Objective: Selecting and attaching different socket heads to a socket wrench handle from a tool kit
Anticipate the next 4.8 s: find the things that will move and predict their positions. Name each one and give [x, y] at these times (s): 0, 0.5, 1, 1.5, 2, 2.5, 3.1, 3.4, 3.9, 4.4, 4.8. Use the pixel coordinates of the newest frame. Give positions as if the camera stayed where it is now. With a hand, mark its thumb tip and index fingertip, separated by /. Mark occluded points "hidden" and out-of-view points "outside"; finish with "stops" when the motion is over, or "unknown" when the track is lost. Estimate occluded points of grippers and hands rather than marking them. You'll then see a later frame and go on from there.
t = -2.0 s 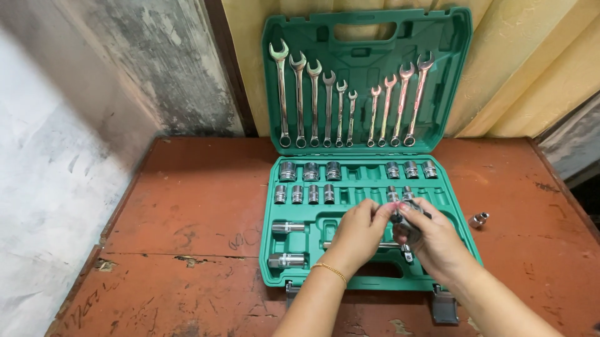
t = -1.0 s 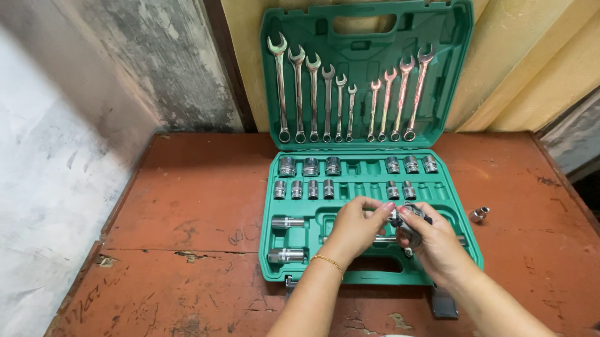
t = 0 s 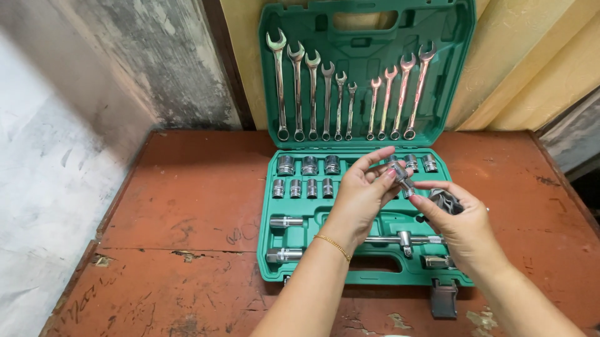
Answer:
small chrome socket: [399, 174] [418, 170] [425, 179] [412, 193] [430, 192] [422, 190] [422, 190] [422, 190] [422, 190] [422, 190] hidden
small chrome socket: [476, 214] [476, 214] [476, 214] [476, 214] [476, 214] [476, 214] [476, 214] [476, 214] [472, 217] [409, 210] [408, 195]
bunched grey and black cloth: [444, 203] [450, 196] [454, 185] [438, 204] [446, 195] [439, 188] [450, 183] [503, 190] [488, 211] [441, 206] [436, 196]
left hand: [393, 171]/[393, 151] [409, 159]/[415, 149] [418, 173]/[420, 173] [408, 193]/[402, 190] [370, 216]/[362, 196] [370, 219]/[362, 196] [369, 218]/[360, 194] [364, 219]/[359, 194] [362, 218]/[358, 194] [399, 196]/[403, 217] [400, 189]/[403, 204]
right hand: [413, 198]/[415, 187] [431, 185]/[430, 180] [436, 170]/[441, 184] [411, 212]/[413, 183] [433, 206]/[430, 184] [428, 200]/[421, 183] [434, 200]/[432, 175] [495, 198]/[481, 188] [477, 216]/[482, 215] [421, 207]/[419, 203] [432, 185]/[421, 185]

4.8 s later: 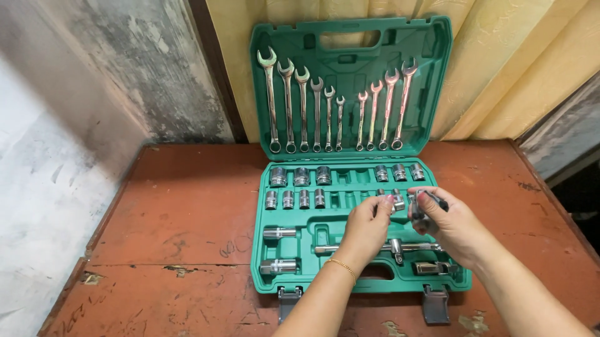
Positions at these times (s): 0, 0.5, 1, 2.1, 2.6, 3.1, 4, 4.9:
bunched grey and black cloth: [425, 204] [423, 210] [406, 207] [417, 199] [420, 198] stops
left hand: [390, 198]/[393, 213] [403, 204]/[397, 198] [385, 194]/[389, 215] [396, 195]/[389, 187] [393, 188]/[392, 201] [398, 202]/[398, 185] [394, 191]/[395, 193] [400, 196]/[399, 182]
right hand: [421, 193]/[410, 193] [433, 192]/[414, 195] [400, 211]/[396, 198] [409, 193]/[406, 191] [409, 191]/[406, 191] [413, 190]/[410, 192] [408, 192]/[405, 192] [415, 188]/[412, 190]

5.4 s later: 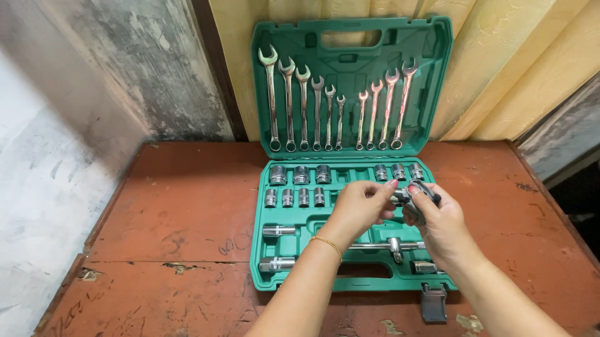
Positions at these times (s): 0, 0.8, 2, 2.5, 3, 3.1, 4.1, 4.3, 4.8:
small chrome socket: [398, 197] [398, 197] [401, 191] [401, 189] [402, 185] [404, 187] [389, 188] [376, 179] [395, 195]
left hand: [396, 183]/[394, 195] [396, 182]/[393, 195] [398, 196]/[399, 182] [399, 194]/[400, 179] [399, 189]/[399, 176] [403, 179]/[394, 183] [386, 173]/[381, 180] [376, 161]/[374, 163] [392, 206]/[396, 184]
right hand: [411, 189]/[410, 192] [411, 189]/[409, 192] [413, 186]/[412, 190] [415, 185]/[413, 188] [415, 182]/[413, 185] [415, 182]/[414, 184] [402, 193]/[402, 185] [421, 181]/[408, 182] [410, 187]/[403, 194]

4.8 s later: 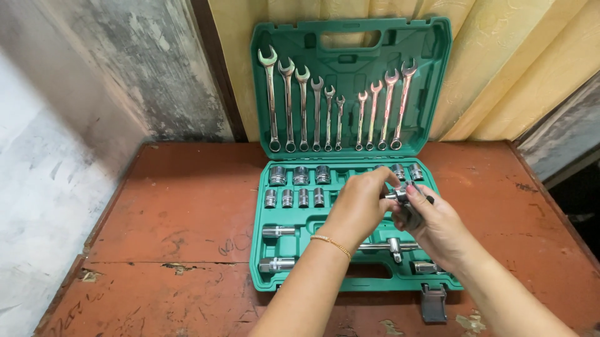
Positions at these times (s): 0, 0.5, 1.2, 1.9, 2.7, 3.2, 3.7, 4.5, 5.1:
bunched grey and black cloth: [414, 206] [410, 196] [417, 202] [416, 196] [416, 204] [415, 205] [419, 194] stops
left hand: [392, 206]/[395, 184] [388, 185]/[387, 191] [400, 180]/[398, 179] [392, 175]/[384, 210] [398, 187]/[388, 193] [394, 191]/[390, 190] [391, 181]/[388, 214] [389, 179]/[391, 209] [396, 187]/[389, 202]
right hand: [409, 187]/[402, 194] [401, 196]/[400, 186] [410, 175]/[410, 188] [410, 172]/[403, 185] [408, 178]/[409, 190] [407, 179]/[407, 191] [405, 185]/[405, 189] [404, 180]/[404, 188] [412, 179]/[410, 187]

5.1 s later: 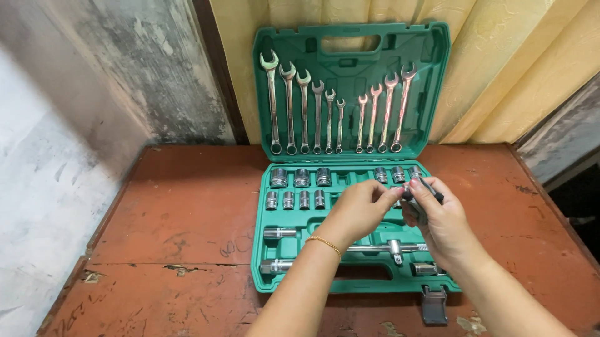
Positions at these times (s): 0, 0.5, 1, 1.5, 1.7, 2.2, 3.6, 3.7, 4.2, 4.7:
left hand: [397, 189]/[391, 204] [394, 194]/[390, 198] [392, 183]/[391, 211] [399, 192]/[390, 198] [387, 183]/[393, 213] [397, 199]/[395, 193] [390, 186]/[394, 217] [395, 184]/[397, 212] [393, 199]/[389, 189] [394, 185]/[387, 214]

